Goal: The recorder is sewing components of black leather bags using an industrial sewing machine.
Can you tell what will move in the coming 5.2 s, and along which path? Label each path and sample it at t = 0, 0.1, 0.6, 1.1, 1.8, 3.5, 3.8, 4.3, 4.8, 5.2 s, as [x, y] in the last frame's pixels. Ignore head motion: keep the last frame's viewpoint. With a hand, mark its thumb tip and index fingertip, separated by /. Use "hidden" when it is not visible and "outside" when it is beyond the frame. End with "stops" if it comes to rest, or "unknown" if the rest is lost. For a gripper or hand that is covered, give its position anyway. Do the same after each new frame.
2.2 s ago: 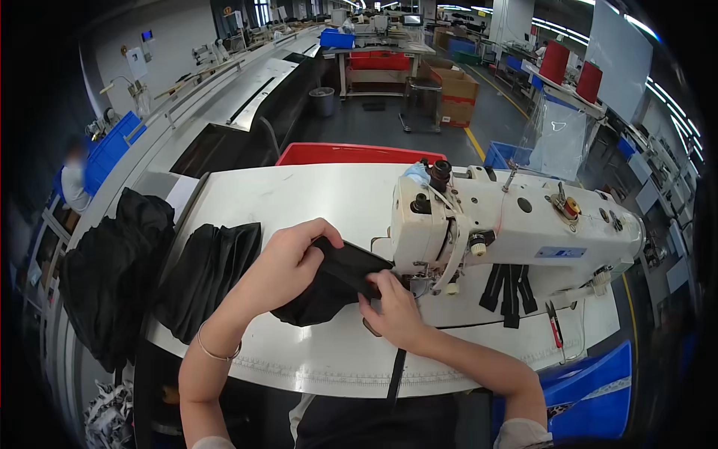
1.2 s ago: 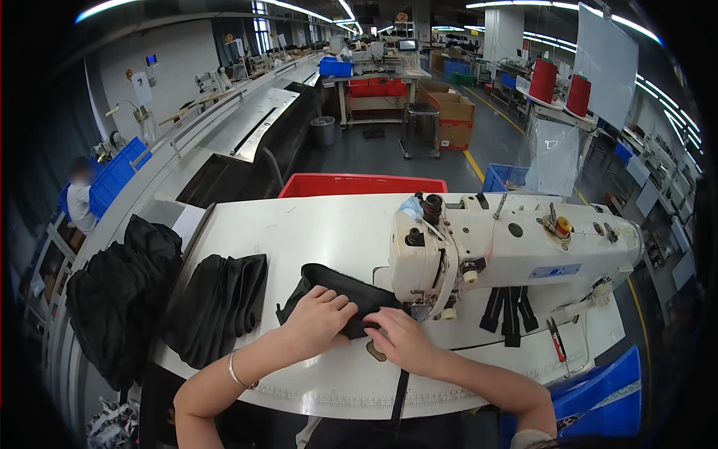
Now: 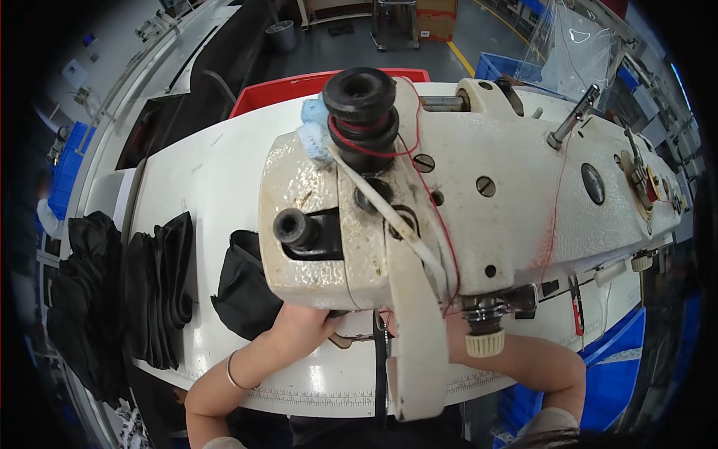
black fabric bag piece with zipper: [249, 286] [242, 291] [235, 303] [240, 325] [244, 336] [250, 295] [246, 297] [250, 289] [252, 283] [255, 280]
left hand: [343, 314]/[350, 291] [338, 319]/[351, 296] [335, 331]/[346, 300] [342, 336]/[352, 309] [345, 343]/[350, 312] [353, 323]/[367, 304] [349, 323]/[366, 303] [353, 323]/[365, 307] [349, 322]/[362, 305] [349, 317]/[358, 303]
right hand: [403, 335]/[388, 326] [399, 333]/[384, 317] [402, 339]/[394, 332] [406, 345]/[409, 343] [399, 344]/[387, 335] [401, 319]/[385, 308] [397, 332]/[388, 308] [400, 325]/[396, 320] [401, 325]/[384, 298] [405, 325]/[394, 313]

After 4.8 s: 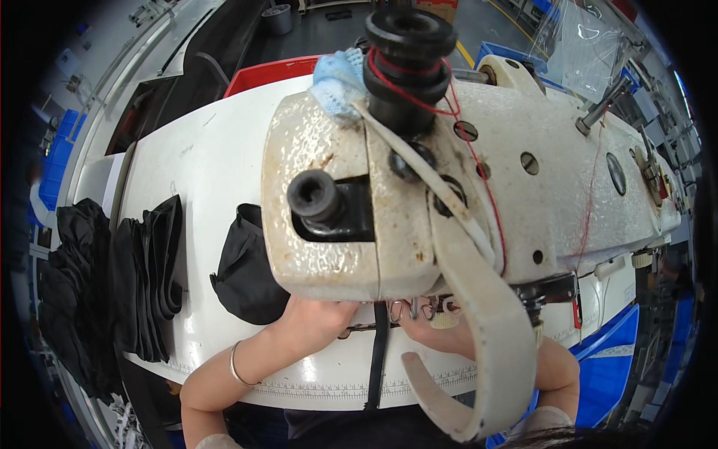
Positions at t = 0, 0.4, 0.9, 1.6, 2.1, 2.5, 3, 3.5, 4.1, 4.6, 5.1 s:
black fabric bag piece with zipper: [245, 269] [248, 265] [261, 260] [261, 259] [249, 269] [242, 279] [240, 295] [258, 330] [254, 297] [325, 319] [317, 319]
long black zipper tape strip: [379, 346] [374, 344] [374, 333] [341, 333] [339, 334] [338, 342] [382, 346] [377, 364] [374, 340] [384, 326] [383, 322]
left hand: [347, 310]/[360, 292] [347, 304]/[356, 290] [347, 296]/[364, 281] [353, 293]/[367, 274] [345, 296]/[356, 278] [341, 292]/[351, 273] [327, 308]/[346, 296] [356, 351]/[362, 340] [348, 305]/[365, 290] [355, 406]/[359, 399] [310, 365]/[311, 351]
right hand: [402, 313]/[384, 285] [404, 313]/[393, 301] [408, 309]/[412, 301] [399, 307]/[390, 295] [383, 312]/[364, 304] [382, 293]/[380, 291] [402, 324]/[397, 317] [414, 347]/[405, 335] [407, 325]/[386, 309] [406, 387]/[394, 373] [406, 392]/[399, 382]

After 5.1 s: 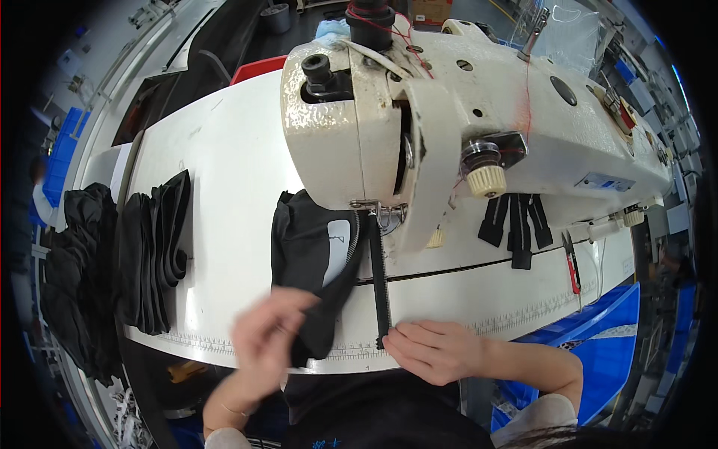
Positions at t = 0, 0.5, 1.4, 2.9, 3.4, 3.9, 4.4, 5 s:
black fabric bag piece with zipper: [314, 269] [323, 283] [321, 281] hidden [323, 284] [318, 269] [242, 208] [241, 251]
long black zipper tape strip: [379, 281] [382, 288] hidden hidden [378, 296] [378, 296] [374, 274] [371, 307]
left hand: [307, 316]/[308, 302] [365, 356]/[373, 342] [358, 329]/[374, 304] [348, 285]/[361, 265] [334, 383]/[367, 363] [287, 267]/[290, 268] [310, 233]/[323, 209] [347, 275]/[362, 254]
right hand: [404, 354]/[396, 341] [410, 361]/[399, 344] [411, 331]/[398, 313] [405, 278]/[394, 264] [389, 378]/[382, 367] [403, 354]/[396, 349] [390, 321]/[376, 313] [391, 283]/[384, 278]

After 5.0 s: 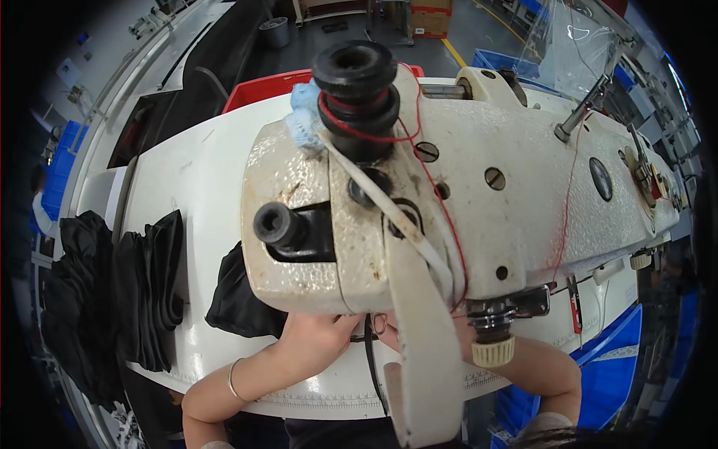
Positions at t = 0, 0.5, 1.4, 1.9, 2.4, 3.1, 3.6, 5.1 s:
black fabric bag piece with zipper: [238, 301] [245, 290] [252, 333] [305, 323] [324, 335] [312, 340] [322, 340] hidden
long black zipper tape strip: [371, 357] [371, 353] [377, 346] [380, 342] [379, 348] [379, 341] [383, 365] hidden
left hand: [347, 324]/[362, 305] [345, 317]/[361, 299] [342, 341]/[355, 324] [349, 390]/[353, 378] [347, 421]/[359, 415] [345, 422]/[352, 407] [366, 410]/[375, 398] [343, 330]/[358, 321]
right hand: [391, 332]/[384, 329] [403, 318]/[393, 314] [405, 346]/[406, 342] [401, 369]/[386, 357] [398, 406]/[387, 401] [407, 408]/[397, 398] [405, 409]/[398, 399] [399, 335]/[397, 326]

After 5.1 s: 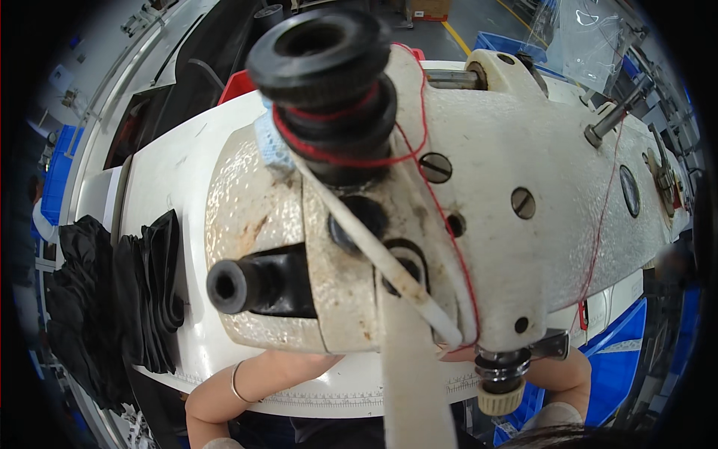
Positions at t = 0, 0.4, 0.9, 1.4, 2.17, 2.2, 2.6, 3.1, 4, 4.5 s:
left hand: [343, 327]/[359, 318] [341, 329]/[358, 320] [336, 322]/[360, 315] [346, 339]/[356, 316] [350, 318]/[370, 306] [350, 318]/[369, 306] [342, 313]/[355, 304] [346, 315]/[357, 306] [341, 320]/[363, 308] [327, 325]/[345, 313]
right hand: [401, 332]/[399, 322] [403, 321]/[395, 302] [397, 331]/[392, 317] [406, 326]/[403, 314] [396, 329]/[390, 312] [395, 329]/[389, 311] [404, 325]/[396, 309] [396, 327]/[387, 302] [407, 321]/[401, 302] [399, 324]/[396, 309]

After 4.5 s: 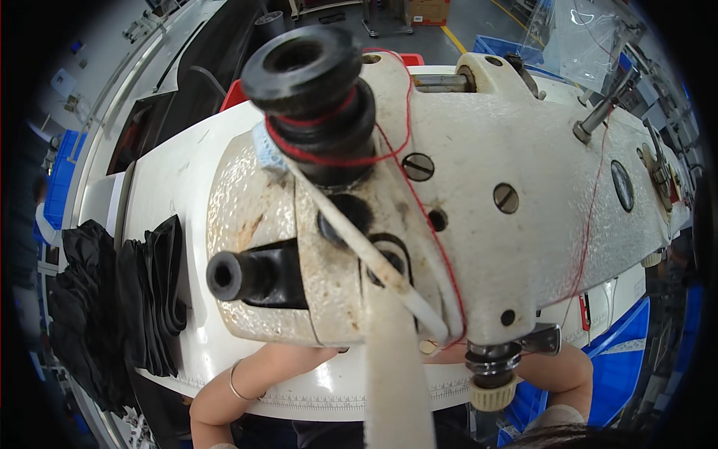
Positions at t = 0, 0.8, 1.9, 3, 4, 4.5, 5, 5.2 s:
black fabric bag piece with zipper: hidden hidden hidden hidden [296, 390] [339, 422] outside [603, 426]
left hand: [328, 328]/[346, 316] [350, 319]/[360, 309] [345, 322]/[356, 313] [351, 320]/[365, 299] [332, 362]/[328, 350] [263, 398]/[252, 391] [297, 384]/[295, 335] [327, 353]/[337, 326]
right hand: [400, 326]/[396, 312] [403, 321]/[395, 303] [406, 312]/[404, 300] [403, 341]/[385, 322] [354, 385]/[348, 346] [392, 400]/[387, 365] outside/[525, 434] [607, 428]/[611, 422]

